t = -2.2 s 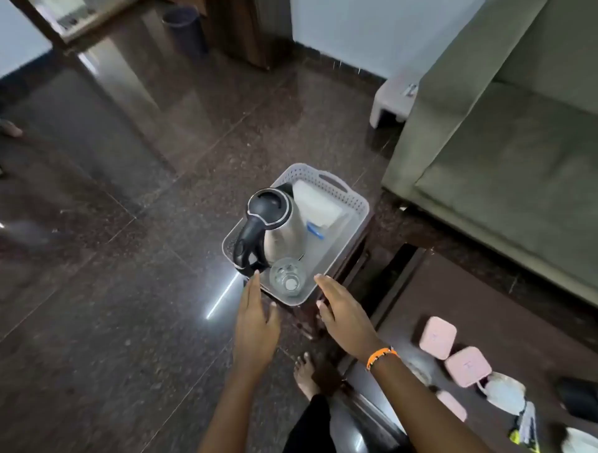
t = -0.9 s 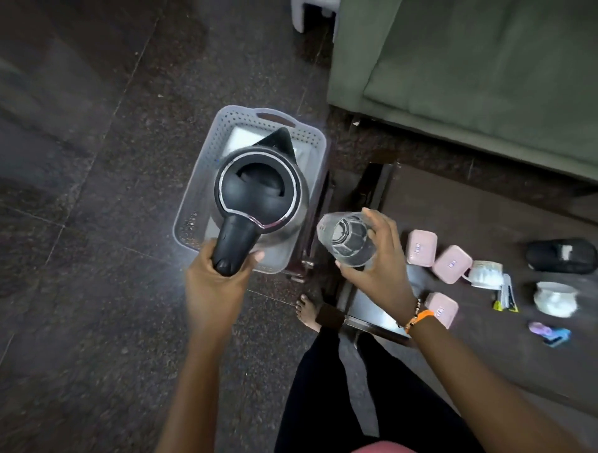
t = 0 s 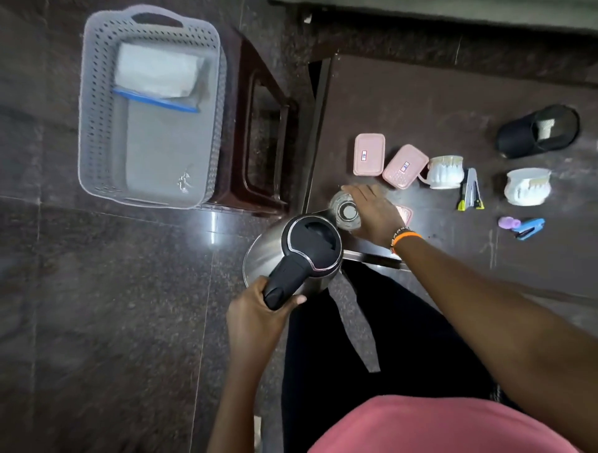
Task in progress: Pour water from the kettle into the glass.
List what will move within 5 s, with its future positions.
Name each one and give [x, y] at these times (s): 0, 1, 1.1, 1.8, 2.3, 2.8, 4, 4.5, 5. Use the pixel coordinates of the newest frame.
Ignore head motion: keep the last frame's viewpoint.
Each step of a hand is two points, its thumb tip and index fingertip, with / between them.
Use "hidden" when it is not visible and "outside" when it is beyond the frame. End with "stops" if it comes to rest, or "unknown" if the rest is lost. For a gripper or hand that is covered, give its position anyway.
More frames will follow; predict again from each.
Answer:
steel kettle with black handle: [296, 254] [330, 264] [330, 262] [337, 253] [337, 252] [334, 252] [326, 258] stops
left hand: [305, 296]/[277, 300] [329, 275]/[305, 298] [332, 270]/[307, 294] [341, 259]/[314, 282] [340, 256]/[317, 280] [344, 250]/[320, 274] [343, 251]/[315, 272] [344, 248]/[315, 268] [346, 245]/[314, 263]
right hand: [353, 229]/[345, 187] [364, 229]/[356, 191] stops

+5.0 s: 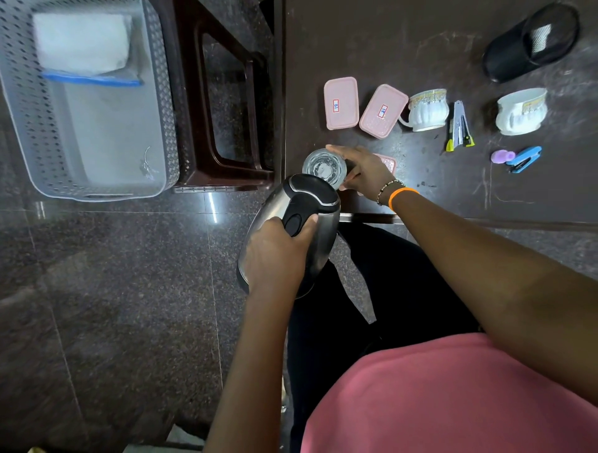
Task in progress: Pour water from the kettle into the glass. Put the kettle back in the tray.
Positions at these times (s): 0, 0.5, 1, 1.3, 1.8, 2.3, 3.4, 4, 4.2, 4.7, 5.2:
steel kettle with black handle: [294, 227] [294, 226] [294, 223] [295, 223] [295, 224] [295, 224] [301, 222] [158, 179] [78, 155] [43, 106] [72, 95]
clear drinking glass: [324, 168] [324, 168] [324, 167] [324, 167] [324, 168] [325, 168] [328, 173] [291, 169] stops
left hand: [316, 210]/[289, 234] [318, 206]/[291, 227] [321, 202]/[293, 224] [321, 203]/[293, 225] [321, 205]/[292, 225] [320, 205]/[291, 225] [304, 265]/[277, 280] [97, 259]/[67, 261] outside outside [12, 145]/outside
right hand: [342, 189]/[329, 149] [342, 188]/[330, 149] [341, 189]/[330, 150] [341, 189]/[330, 149] [340, 189]/[330, 150] [339, 189]/[329, 150] [348, 193]/[334, 151] [199, 145]/[195, 135] [146, 122]/[164, 101] [151, 100]/[164, 84] [157, 97]/[164, 81]

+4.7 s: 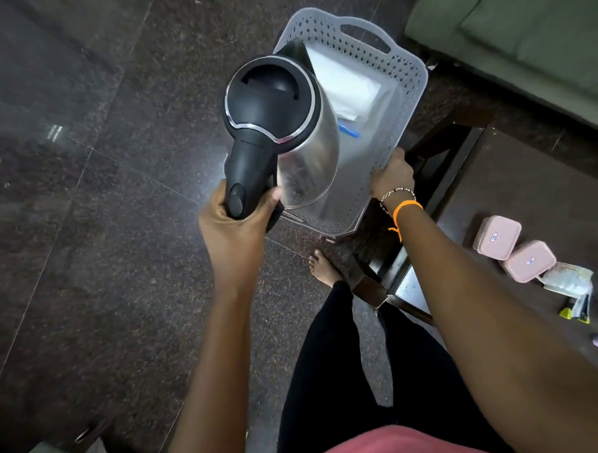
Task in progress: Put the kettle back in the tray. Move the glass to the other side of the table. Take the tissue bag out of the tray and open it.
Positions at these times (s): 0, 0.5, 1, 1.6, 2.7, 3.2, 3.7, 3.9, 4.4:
steel kettle with black handle: [282, 126] [291, 121] [279, 139] stops
clear drinking glass: [480, 290] [480, 290] [480, 290] [480, 290] outside outside outside stops
left hand: [282, 188]/[265, 186] [296, 170]/[276, 165] [289, 194]/[264, 166] [433, 295]/[447, 280] outside outside [572, 254]/[592, 239] [508, 234]/[523, 216] [357, 197]/[361, 177]
right hand: [376, 169]/[388, 160] [381, 169]/[387, 157] [373, 170]/[384, 165] [447, 318]/[474, 267] outside outside outside [551, 226]/[543, 219] [377, 141]/[360, 135]

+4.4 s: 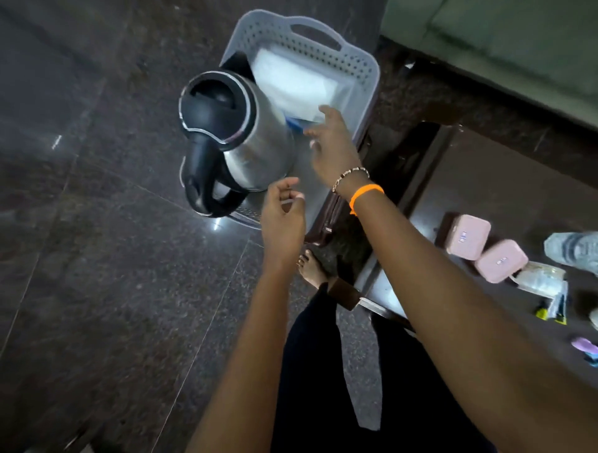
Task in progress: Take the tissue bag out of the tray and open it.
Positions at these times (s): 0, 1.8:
clear tissue bag with blue zip: [294, 89] [528, 271]
left hand: [298, 197]/[300, 177] [536, 305]/[546, 325]
right hand: [319, 140]/[306, 135] outside

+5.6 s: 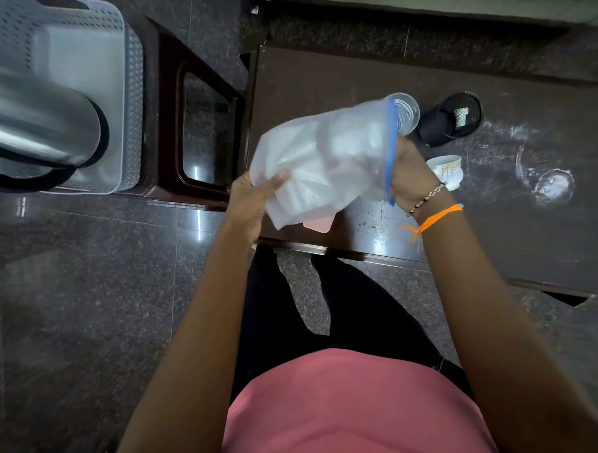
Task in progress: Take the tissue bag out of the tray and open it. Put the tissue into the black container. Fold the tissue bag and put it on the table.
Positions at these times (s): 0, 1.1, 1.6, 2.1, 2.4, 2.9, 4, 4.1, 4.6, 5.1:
clear tissue bag with blue zip: [322, 163] [336, 169] [377, 181] [396, 172] [397, 170] [371, 151] [311, 209] [307, 221] [261, 222] [304, 210]
folded white tissue: hidden [366, 181] [423, 133] [460, 113] [457, 116] stops
small pink lidded box: [320, 222] [320, 222] [320, 222] [320, 222] [320, 222] [320, 222] [320, 222] [320, 222] [320, 210] [358, 213]
left hand: [289, 176]/[286, 163] [352, 180]/[347, 155] [366, 152]/[366, 150] [374, 157]/[383, 142] [372, 159]/[383, 145] [365, 170]/[341, 149] [285, 232]/[284, 203] [277, 223]/[268, 217] [247, 231]/[224, 203] [290, 224]/[271, 196]
right hand: [358, 153]/[356, 142] [354, 159]/[360, 160] [431, 148]/[444, 142] [483, 107]/[483, 105] [468, 120]/[470, 127] [413, 167]/[419, 161] [337, 227]/[336, 194] [336, 221]/[347, 211] [322, 223]/[319, 203] [351, 230]/[358, 197]

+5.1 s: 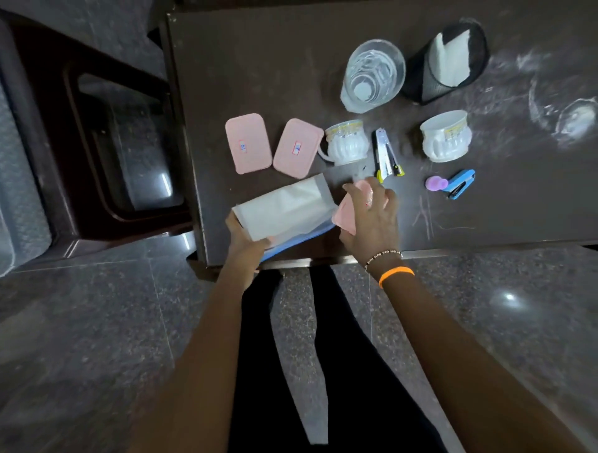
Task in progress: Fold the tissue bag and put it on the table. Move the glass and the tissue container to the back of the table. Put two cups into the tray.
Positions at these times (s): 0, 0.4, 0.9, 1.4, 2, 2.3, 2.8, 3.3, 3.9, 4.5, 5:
clear drinking glass: [372, 77] [372, 77] [372, 77] [372, 77] [388, 64] [401, 47] [401, 46] [398, 51] stops
clear tissue bag with blue zip: [286, 215] [303, 201] [309, 204] [326, 212] stops
folded white tissue: [450, 58] [450, 58] [450, 58] [450, 58] [450, 58] [452, 53] [453, 46] [460, 47] stops
black mesh container: [446, 63] [446, 63] [446, 63] [446, 63] [449, 59] [450, 52] [450, 46] [456, 49] stops
small pink lidded box: [353, 207] [367, 197] [368, 187] [381, 180] stops
white cup with gold trim: [347, 142] [347, 142] [347, 142] [347, 142] [347, 142] [347, 142] [347, 142] [347, 142] [356, 136] [365, 128] [211, 181]
white cup with gold trim: [446, 136] [446, 136] [446, 136] [446, 136] [446, 136] [446, 136] [446, 136] [446, 136] [451, 128] [446, 126] [248, 120]
left hand: [271, 239]/[240, 208] [292, 216]/[263, 192] [305, 227]/[290, 192] [347, 146]/[334, 110] [401, 98]/[367, 30] [409, 85]/[380, 9] [406, 84]/[378, 7] [308, 162]/[317, 160] [352, 134]/[339, 118] [371, 131]/[361, 131] [218, 195]/[209, 193]
right hand: [349, 231]/[349, 188] [352, 213]/[378, 178] [350, 208]/[374, 172] [428, 103]/[461, 83] [437, 87]/[488, 22] [435, 80]/[489, 14] [434, 78]/[488, 9] [374, 144]/[371, 127] [433, 144]/[452, 135] [453, 133]/[451, 145] [277, 128]/[283, 139]

